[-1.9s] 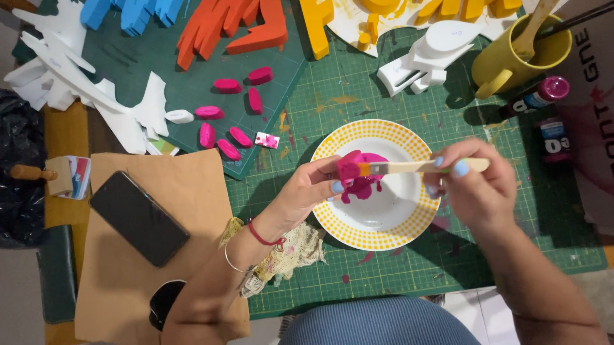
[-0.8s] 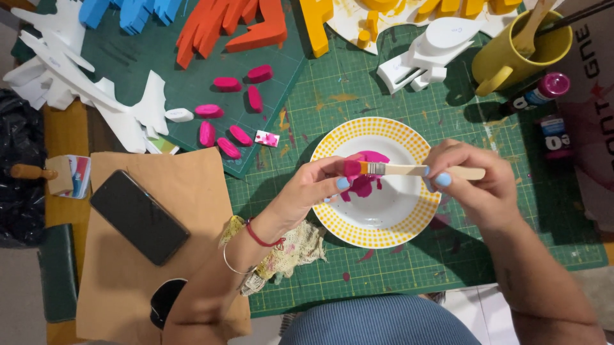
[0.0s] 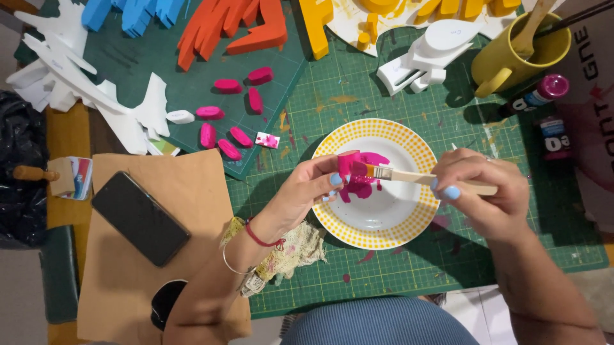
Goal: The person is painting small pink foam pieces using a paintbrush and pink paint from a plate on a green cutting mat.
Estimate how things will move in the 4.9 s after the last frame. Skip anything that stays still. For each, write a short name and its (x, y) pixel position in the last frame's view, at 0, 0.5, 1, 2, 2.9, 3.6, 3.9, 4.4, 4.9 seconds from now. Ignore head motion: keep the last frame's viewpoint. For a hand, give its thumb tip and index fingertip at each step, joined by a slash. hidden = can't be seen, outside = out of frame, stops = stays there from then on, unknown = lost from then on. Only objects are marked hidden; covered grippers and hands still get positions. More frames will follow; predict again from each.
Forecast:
wooden-handled flat paintbrush: (424, 179) (417, 178) (429, 170) (439, 148) (430, 158) (428, 186) (427, 192) (403, 204) (422, 199)
left hand: (343, 178)/(356, 159) (338, 180)/(356, 162) (332, 178)/(354, 155) (326, 172)/(350, 162) (325, 181)/(346, 170) (344, 189)/(361, 169) (339, 183)/(353, 160) (344, 189)/(355, 164) (345, 190)/(355, 164)
right hand: (445, 186)/(439, 187) (434, 185)/(430, 186) (459, 173)/(448, 177) (465, 150)/(457, 148) (457, 156)/(444, 156) (442, 196)/(432, 195) (437, 204)/(431, 201) (413, 226)/(400, 214) (437, 217)/(418, 206)

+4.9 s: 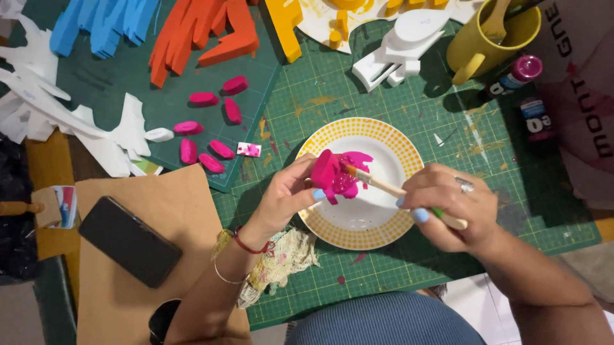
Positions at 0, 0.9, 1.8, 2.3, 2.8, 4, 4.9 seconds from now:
wooden-handled flat paintbrush: (403, 196) (391, 188) (412, 192) (406, 202) (400, 174) (407, 188) (397, 196)
left hand: (328, 192)/(337, 164) (327, 181)/(329, 160) (314, 166)/(314, 157) (309, 171)/(315, 161) (308, 162)/(314, 152) (305, 173)/(322, 162) (303, 172)/(323, 161)
right hand: (419, 212)/(400, 203) (409, 202)/(394, 194) (419, 210)/(418, 199) (416, 218)/(405, 208) (404, 186)/(395, 179) (408, 206)/(404, 192) (398, 204)/(389, 198)

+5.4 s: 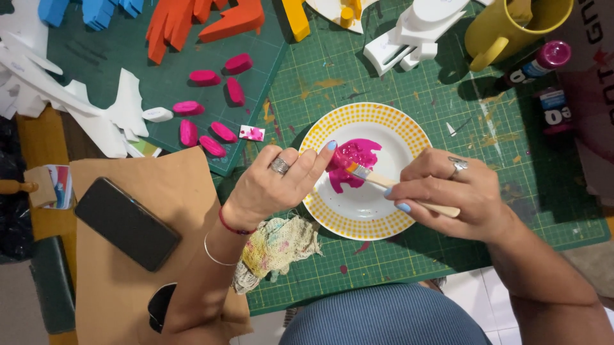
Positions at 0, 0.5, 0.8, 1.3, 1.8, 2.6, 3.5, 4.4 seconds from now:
wooden-handled flat paintbrush: (399, 190) (409, 189) (403, 191) (402, 177) (388, 190) (416, 165) (401, 183) (434, 152)
pink oval foam piece: (336, 159) (334, 158) (333, 157) (335, 160) (334, 158) (318, 160) (341, 173) (338, 176)
left hand: (313, 159)/(330, 149) (309, 156)/(328, 145) (309, 156)/(328, 145) (311, 157)/(329, 147) (309, 154)/(327, 144) (321, 181)/(328, 142) (326, 183)/(335, 153) (314, 164)/(334, 156)
right hand: (401, 200)/(390, 192) (409, 198)/(398, 192) (405, 201)/(392, 195) (404, 188)/(392, 179) (394, 201)/(379, 192) (441, 179)/(419, 165) (405, 186)/(398, 183) (449, 139)/(441, 146)

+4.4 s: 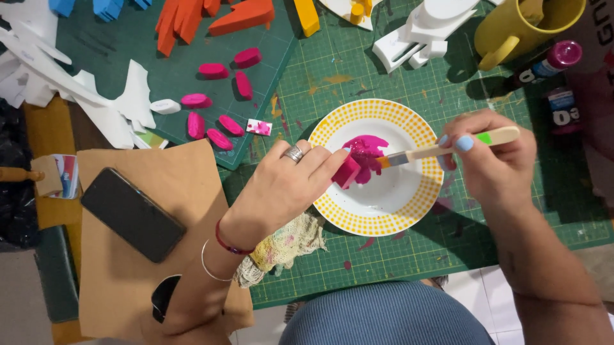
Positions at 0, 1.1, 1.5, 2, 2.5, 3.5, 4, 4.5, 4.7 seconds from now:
wooden-handled flat paintbrush: (443, 149) (425, 148) (434, 149) (375, 208) (369, 209) (373, 197) (411, 200) (410, 190) (441, 184)
pink oval foam piece: (346, 172) (354, 175) (350, 173) (339, 164) (341, 161) (336, 153) (321, 132) (338, 146) (338, 155)
left hand: (322, 159)/(343, 151) (329, 164)/(349, 159) (333, 164)/(343, 156) (330, 157)/(328, 152) (323, 154)/(329, 145) (330, 168)/(322, 137) (316, 154)/(315, 122) (329, 165)/(333, 129) (325, 174)/(335, 136)
right hand: (460, 136)/(450, 143) (432, 134)/(435, 139) (447, 137)/(445, 145) (362, 230)/(364, 212) (357, 234)/(361, 215) (362, 214)/(368, 205) (422, 219)/(406, 200) (424, 201)/(410, 187) (468, 188)/(443, 183)

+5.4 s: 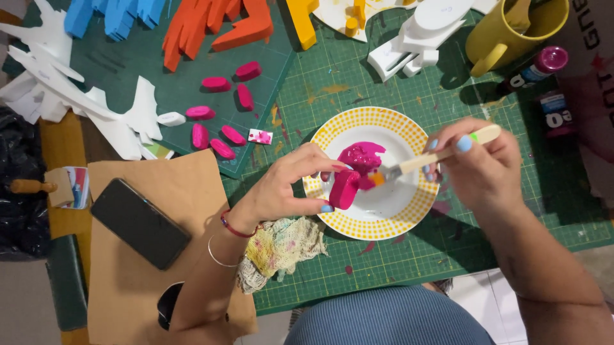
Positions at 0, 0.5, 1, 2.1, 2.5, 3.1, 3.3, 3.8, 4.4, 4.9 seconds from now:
wooden-handled flat paintbrush: (432, 157) (431, 135) (418, 129) (301, 55) (229, 32) (212, 34) (215, 31) (246, 49) (247, 67) (246, 65)
pink oval foam piece: (343, 189) (335, 176) (296, 127) (229, 86) (229, 93) (240, 96) (238, 95) (257, 90) (255, 94) (254, 94)
left hand: (328, 198)/(346, 169) (322, 189)/(331, 155) (292, 149)/(288, 108) (242, 108)/(206, 74) (240, 116)/(208, 79) (251, 120)/(225, 81) (253, 119)/(223, 79) (183, 102)/(170, 78) (191, 105)/(184, 85) (186, 105)/(188, 87)
right hand: (461, 140)/(437, 146) (456, 117)/(437, 128) (450, 112)/(422, 122) (304, 113)/(295, 84) (252, 118)/(230, 66) (254, 115)/(236, 69) (255, 115)/(237, 69) (264, 101)/(255, 74) (264, 104)/(244, 77) (264, 104)/(246, 79)

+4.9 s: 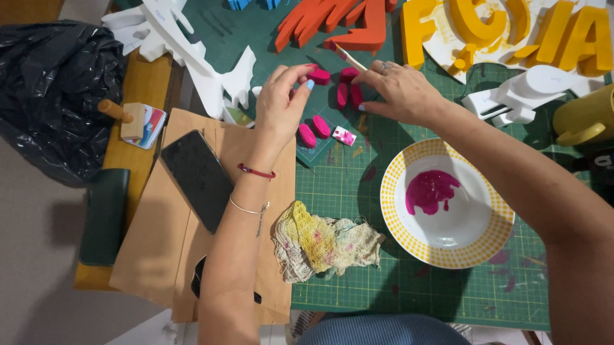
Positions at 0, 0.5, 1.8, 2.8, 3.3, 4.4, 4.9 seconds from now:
wooden-handled flat paintbrush: (361, 67) (361, 65) (526, 150) (494, 194) (484, 200) (510, 198) (502, 201)
pink oval foam piece: hidden hidden (302, 90) (415, 142) (422, 152) (433, 171) (437, 172)
left hand: (305, 83)/(314, 67) (303, 85)/(313, 72) (291, 95)/(291, 86) (397, 147)/(406, 133) (406, 156)/(414, 141) (421, 173)/(430, 159) (429, 175)/(434, 163)
right hand: (362, 107)/(354, 79) (364, 108)/(356, 78) (526, 200)/(512, 180) (505, 199)/(492, 199) (490, 206)/(480, 205) (537, 205)/(516, 206) (521, 211)/(503, 207)

